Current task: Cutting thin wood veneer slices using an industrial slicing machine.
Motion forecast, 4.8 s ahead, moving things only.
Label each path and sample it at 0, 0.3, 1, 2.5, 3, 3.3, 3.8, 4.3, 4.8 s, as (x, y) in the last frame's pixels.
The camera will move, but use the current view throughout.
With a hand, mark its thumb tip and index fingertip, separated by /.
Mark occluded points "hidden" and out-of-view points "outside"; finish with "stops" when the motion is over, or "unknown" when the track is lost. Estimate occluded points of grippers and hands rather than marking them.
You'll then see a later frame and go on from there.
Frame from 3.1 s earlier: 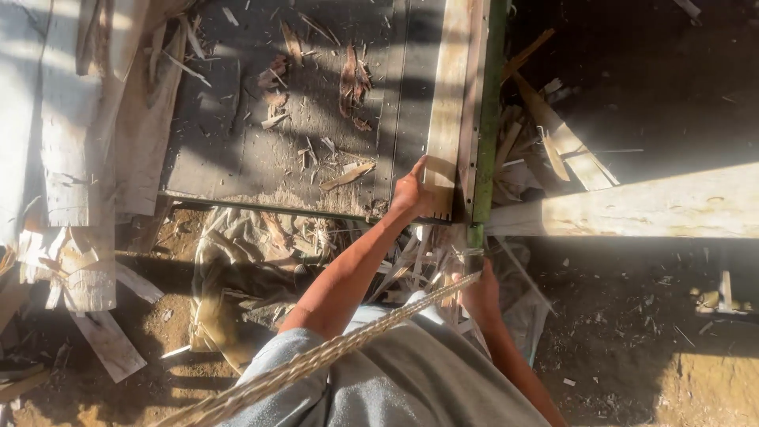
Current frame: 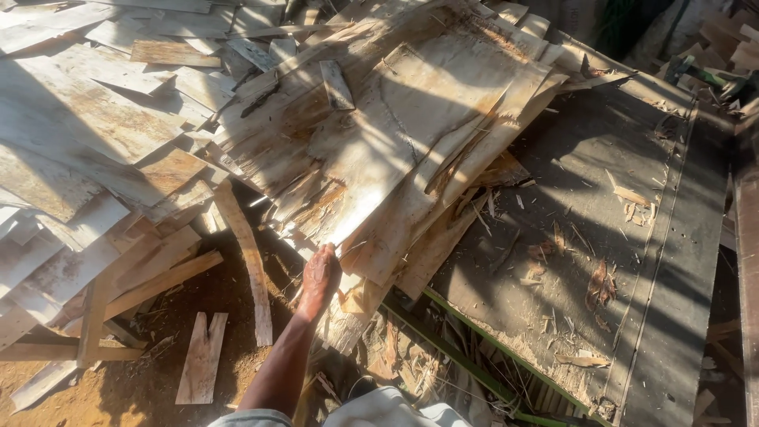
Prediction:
large veneer sheet: (415, 136) (411, 128) (423, 183) (404, 173) (321, 199) (350, 170) (399, 135) (518, 242) (525, 255)
left hand: (328, 251)/(331, 251) (363, 254)/(364, 265) (341, 271)/(334, 279) (318, 262)/(319, 240) unknown

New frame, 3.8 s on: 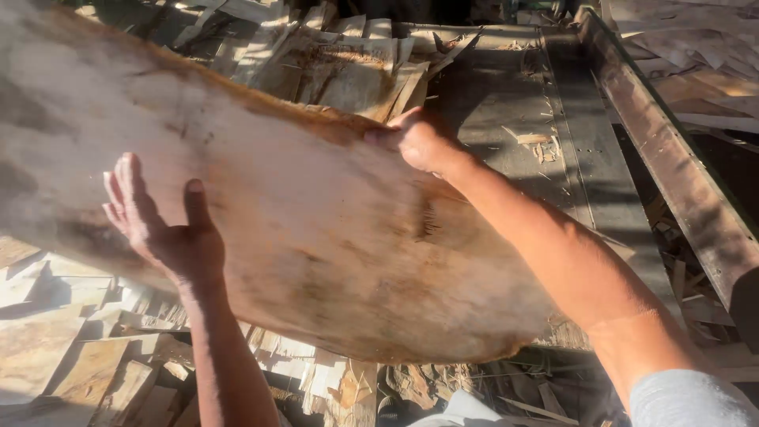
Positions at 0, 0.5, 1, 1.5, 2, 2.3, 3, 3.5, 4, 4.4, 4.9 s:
large veneer sheet: (296, 208) (465, 224) (479, 232) (476, 248) (466, 251) (470, 250) (448, 200) (448, 200) (490, 260) (544, 286) (607, 284)
short veneer strip: hidden hidden (505, 332) (531, 324) (556, 349) (610, 367) (465, 299) (286, 280) stops
left hand: (198, 184)/(125, 166) (431, 334)/(404, 308) (486, 359)/(481, 346) (522, 356)/(524, 347) (518, 333)/(519, 305) (521, 328)/(524, 301) (422, 389)/(421, 379) (431, 368)/(428, 361) (448, 382)/(450, 383) (493, 391)/(519, 395) (582, 409)/(567, 393)
right hand: (369, 140)/(383, 142) (545, 222)/(562, 216) (499, 368)/(529, 340) (518, 360)/(547, 366) (552, 409)/(555, 397) outside (464, 336)/(464, 332) (436, 340)/(447, 318) (565, 414)/(566, 414) outside/(658, 426) outside

